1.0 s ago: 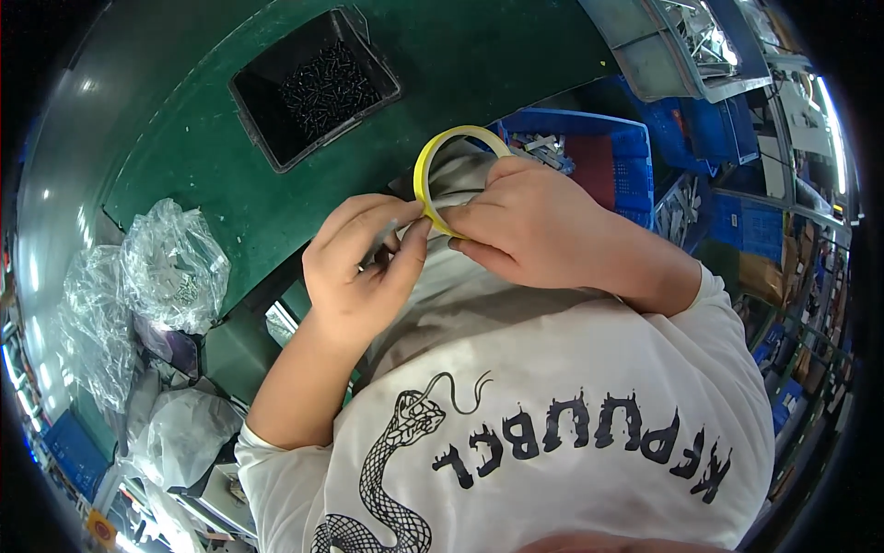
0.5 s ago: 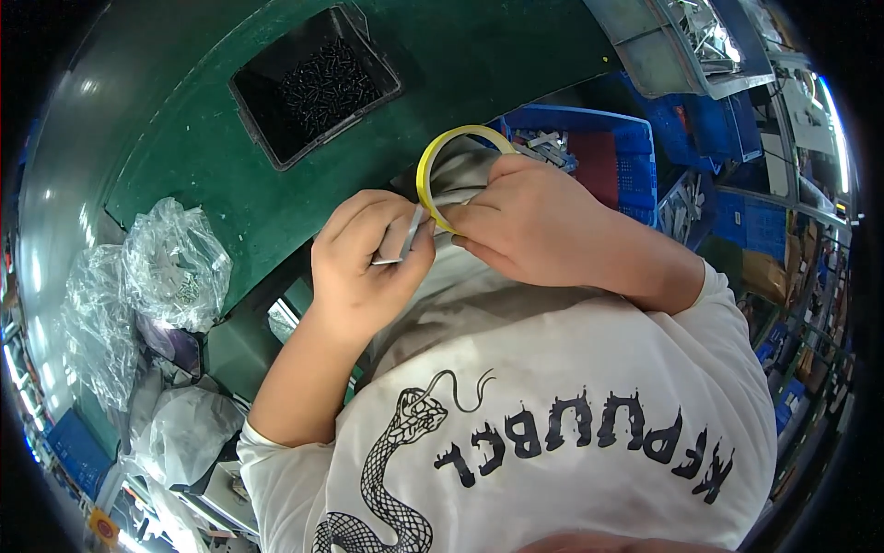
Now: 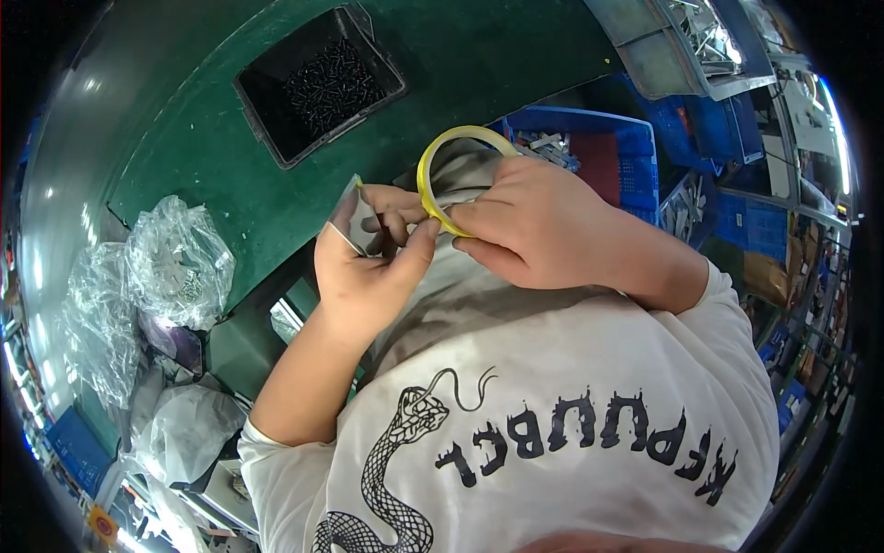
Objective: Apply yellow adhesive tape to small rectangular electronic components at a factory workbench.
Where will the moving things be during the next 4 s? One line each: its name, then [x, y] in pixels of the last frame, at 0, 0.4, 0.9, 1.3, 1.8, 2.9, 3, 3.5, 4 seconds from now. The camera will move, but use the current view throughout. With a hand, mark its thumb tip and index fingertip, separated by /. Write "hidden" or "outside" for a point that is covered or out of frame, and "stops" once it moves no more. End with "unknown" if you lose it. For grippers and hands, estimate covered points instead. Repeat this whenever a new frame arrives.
yellow tape roll: [468, 180] [475, 180] [479, 184] [480, 181] [479, 184] [475, 180] [469, 181] [487, 174] [491, 168]
L-shaped silver metal plate: [355, 224] [355, 213] [366, 215] [386, 244] [430, 257] [414, 235] [399, 221] [404, 193] [425, 201]
left hand: [429, 226]/[420, 204] [428, 218]/[427, 207] [437, 223]/[433, 222] [427, 230]/[423, 208] [431, 245]/[423, 219] [428, 251]/[422, 237] [425, 243]/[418, 238] [415, 202]/[420, 197] [433, 211]/[441, 208]
right hand: [474, 248]/[460, 226] [471, 245]/[460, 223] [477, 249]/[467, 228] [479, 250]/[463, 229] [481, 245]/[461, 227] [470, 222]/[457, 197] [461, 222]/[447, 207] [470, 200]/[473, 193] [470, 193]/[472, 183]

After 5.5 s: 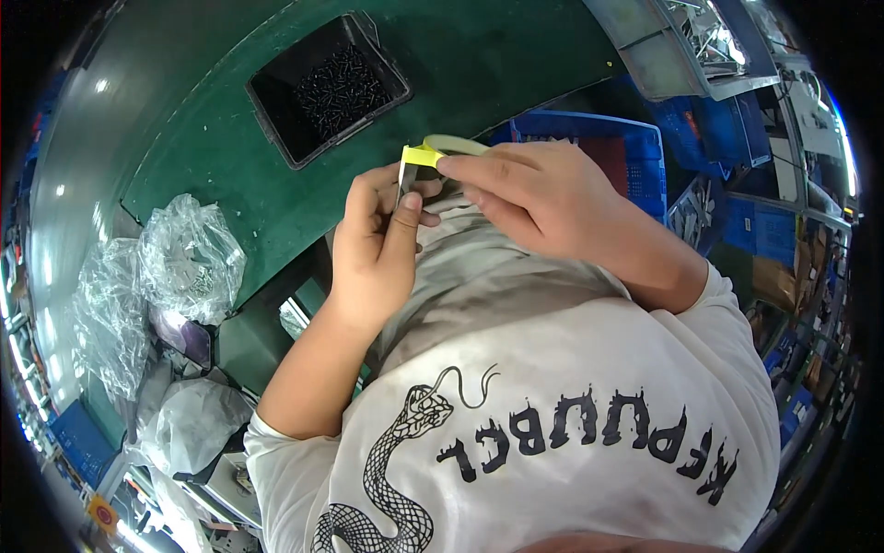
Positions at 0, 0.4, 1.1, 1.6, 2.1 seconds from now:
yellow tape roll: [463, 156] [471, 154] [468, 159] [483, 152] [476, 162]
L-shaped silver metal plate: [407, 191] [414, 209] [410, 191] [416, 199] [414, 222]
left hand: [415, 198]/[409, 169] [413, 203]/[416, 180] [420, 203]/[419, 195] [406, 197]/[421, 186] [404, 206]/[424, 207]
right hand: [476, 196]/[445, 162] [487, 194]/[458, 167] [482, 197]/[454, 172] [499, 194]/[469, 164] [489, 205]/[458, 183]

